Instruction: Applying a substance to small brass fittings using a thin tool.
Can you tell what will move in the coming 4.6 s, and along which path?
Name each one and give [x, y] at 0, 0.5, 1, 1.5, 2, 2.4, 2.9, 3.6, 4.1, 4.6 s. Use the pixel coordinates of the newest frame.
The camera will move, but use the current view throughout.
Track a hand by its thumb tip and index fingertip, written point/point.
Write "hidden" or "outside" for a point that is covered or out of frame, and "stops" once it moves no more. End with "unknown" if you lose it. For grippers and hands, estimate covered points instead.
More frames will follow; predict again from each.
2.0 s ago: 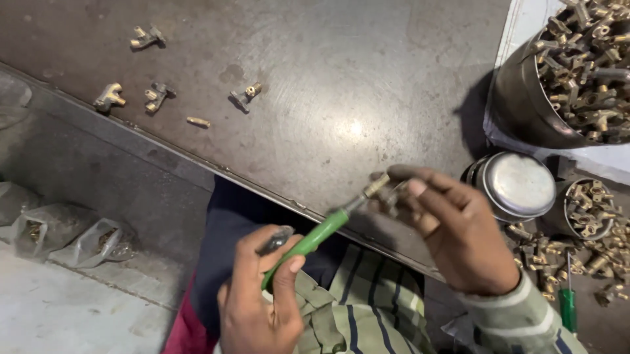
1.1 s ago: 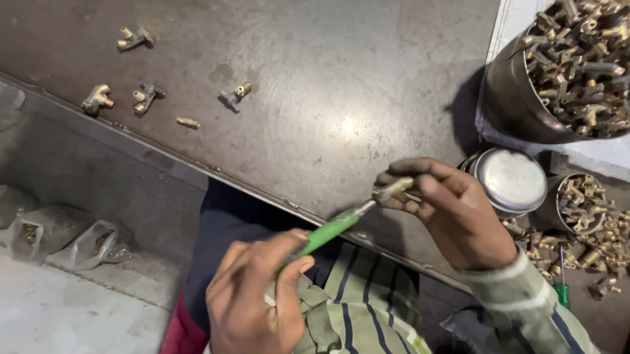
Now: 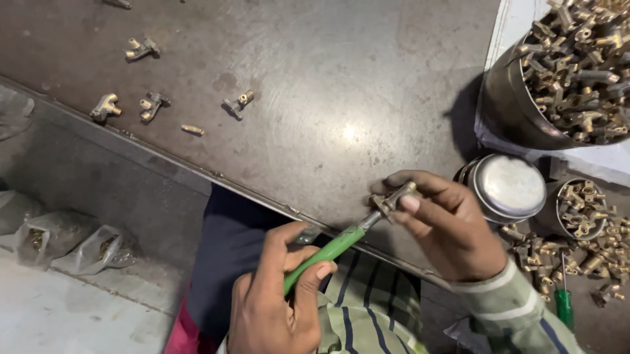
green-handled thin tool: [331, 251] [321, 243] [322, 254] [315, 252] [306, 242] [270, 236] [207, 251] [216, 240] [293, 254] [273, 266]
brass valve fitting: [393, 200] [392, 204] [387, 216] [386, 215] outside hidden hidden hidden hidden hidden
brass valve fitting: [143, 48] [143, 48] [143, 48] [143, 48] [143, 48] [143, 48] [143, 48] [286, 141] [333, 210] [304, 228]
left hand: [324, 260]/[304, 226] [285, 261]/[303, 239] [309, 265]/[295, 229] [305, 263]/[283, 225] [296, 255]/[271, 212] [260, 248]/[233, 216] [201, 269]/[175, 250] [206, 253]/[174, 231] [274, 270]/[262, 231] [263, 278]/[245, 251]
right hand: [415, 195]/[400, 178] [408, 213]/[393, 197] [411, 210]/[395, 188] [402, 217]/[392, 200] outside [525, 71]/[523, 73] [171, 34]/[195, 32] [301, 150]/[292, 117] [352, 218]/[331, 197] [363, 209]/[355, 181]

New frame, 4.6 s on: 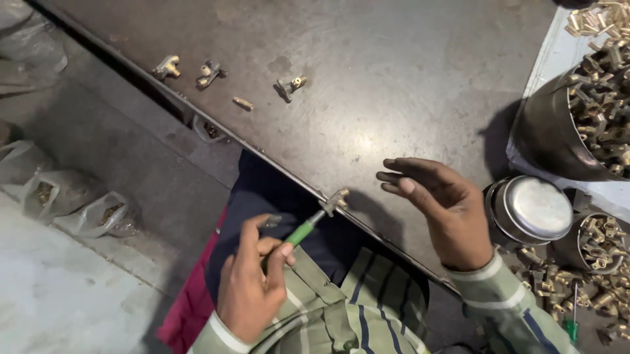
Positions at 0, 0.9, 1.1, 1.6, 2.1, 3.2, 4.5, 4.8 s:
green-handled thin tool: [298, 234] [309, 239] [335, 242] [328, 243] [328, 255] [195, 169] [302, 160] [310, 178]
brass valve fitting: [336, 202] [352, 210] [376, 206] [429, 203] [376, 222] hidden hidden hidden
brass valve fitting: [166, 67] [166, 67] [166, 67] [166, 67] [166, 67] [166, 67] [345, 138] [359, 165]
left hand: [287, 244]/[273, 216] [300, 248]/[286, 223] [318, 246]/[306, 215] [332, 251]/[304, 211] [320, 255]/[309, 212] [190, 192]/[160, 172] [279, 196]/[287, 157] [308, 214]/[317, 181]
right hand: [399, 190]/[393, 164] [403, 194]/[395, 175] [385, 205]/[376, 190] [451, 193]/[433, 180] [383, 215]/[368, 209] [301, 62]/[302, 62] [353, 154]/[336, 143] [370, 174]/[346, 177]

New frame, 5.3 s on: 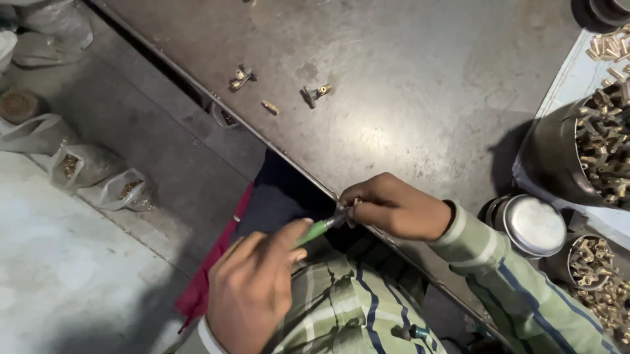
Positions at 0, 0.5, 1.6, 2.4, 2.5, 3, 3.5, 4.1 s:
green-handled thin tool: [313, 232] [306, 213] [332, 235] [415, 237] [451, 250] [457, 284] [457, 280] [456, 274]
brass valve fitting: [350, 208] [349, 191] [383, 207] hidden hidden hidden hidden hidden
small brass pin: hidden hidden hidden [434, 158] [425, 164] [411, 200] [412, 196] [414, 180]
left hand: [288, 259]/[302, 226] [288, 226]/[289, 206] [324, 239]/[312, 204] [370, 219]/[362, 175] [370, 220]/[363, 169] [390, 221]/[424, 166] [389, 223]/[417, 166] [394, 224]/[416, 164]
right hand: [357, 214]/[346, 221] [379, 190]/[371, 166] [383, 218]/[375, 197] [433, 204]/[411, 192] [448, 208]/[428, 191] [439, 237]/[419, 210] [441, 230]/[420, 203] [441, 221]/[421, 194]

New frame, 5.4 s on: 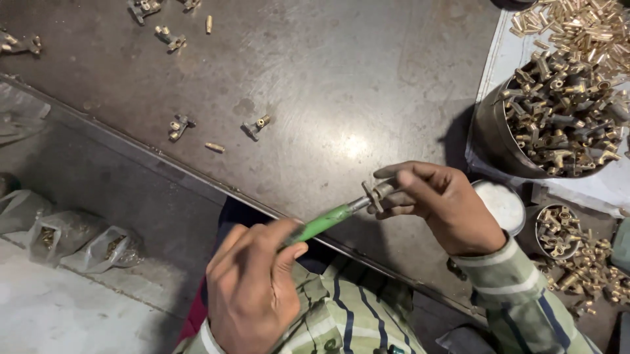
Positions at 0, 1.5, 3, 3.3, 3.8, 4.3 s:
green-handled thin tool: [320, 225] [334, 227] [333, 243] [326, 229] [326, 228] [311, 226]
brass valve fitting: [381, 193] [384, 192] [399, 208] [381, 203] [471, 154] [607, 89]
left hand: [299, 237]/[288, 211] [322, 239]/[315, 215] [323, 246]/[306, 206] [287, 245]/[298, 224] [317, 244]/[301, 197] [308, 233]/[285, 195]
right hand: [401, 183]/[385, 173] [390, 189]/[383, 185] [426, 211]/[416, 196] [396, 206]/[383, 195] [473, 166]/[471, 148] [608, 94]/[623, 81]

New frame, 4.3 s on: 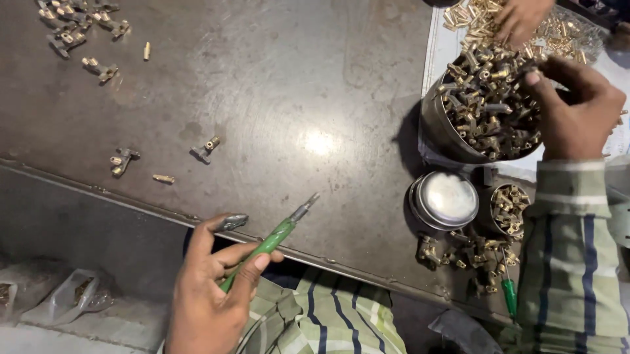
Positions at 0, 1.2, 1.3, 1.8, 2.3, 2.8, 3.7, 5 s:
green-handled thin tool: [270, 244] [142, 306] [148, 302] [205, 271] [171, 290] [208, 278] [238, 287] [235, 292]
brass valve fitting: [123, 160] [115, 185] [139, 176] [269, 201] [268, 211] [267, 221] [267, 221] [278, 245]
small brass pin: [163, 179] [163, 179] [163, 179] [163, 179] [166, 187] [288, 192] [300, 220] hidden
left hand: [266, 252]/[239, 216] [137, 325]/[103, 315] [142, 321]/[108, 307] [199, 283]/[170, 254] [165, 309]/[130, 292] [201, 293]/[168, 266] [229, 294]/[204, 257] [230, 299]/[211, 277]
right hand: [532, 76]/[544, 62] [135, 183]/[144, 163] [164, 178]/[160, 159] [288, 201]/[272, 181] [180, 194]/[169, 179] [295, 194]/[287, 185] [306, 224]/[296, 211] [302, 241]/[289, 215]

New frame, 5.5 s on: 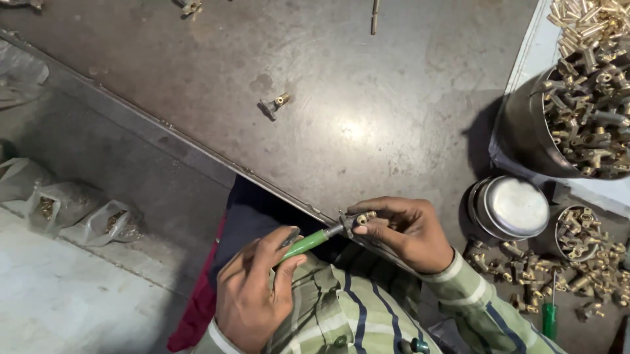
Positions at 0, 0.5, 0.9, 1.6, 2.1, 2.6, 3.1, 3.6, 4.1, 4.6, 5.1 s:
green-handled thin tool: [305, 245] [303, 241] [280, 227] [262, 220] [275, 251] [293, 244] [300, 243] [328, 249] [439, 286] stops
brass valve fitting: [356, 221] [353, 210] [344, 180] [314, 191] stops
brass valve fitting: [273, 105] [273, 105] [273, 105] [330, 153] [320, 214] [341, 218] [346, 217] [385, 224] [433, 232] [440, 239] hidden
small brass pin: hidden hidden [306, 183] [298, 173] hidden hidden hidden [361, 187] [383, 198] [382, 203] [385, 203]
left hand: [299, 256]/[288, 228] [297, 249]/[285, 223] [267, 243]/[254, 211] [254, 230]/[225, 199] [271, 253]/[249, 220] [290, 252]/[277, 222] [298, 251]/[286, 225] [322, 241]/[319, 207] [340, 246]/[336, 189] [322, 246]/[371, 195] [357, 251]/[368, 195]
right hand: [364, 229]/[354, 211] [354, 224]/[346, 203] [339, 183]/[335, 169] [343, 158]/[332, 145] [341, 217]/[329, 190] [354, 223]/[341, 207] [356, 228]/[346, 210] [377, 211]/[362, 205] [406, 238]/[391, 207] [407, 244]/[392, 217] [409, 240]/[386, 215]

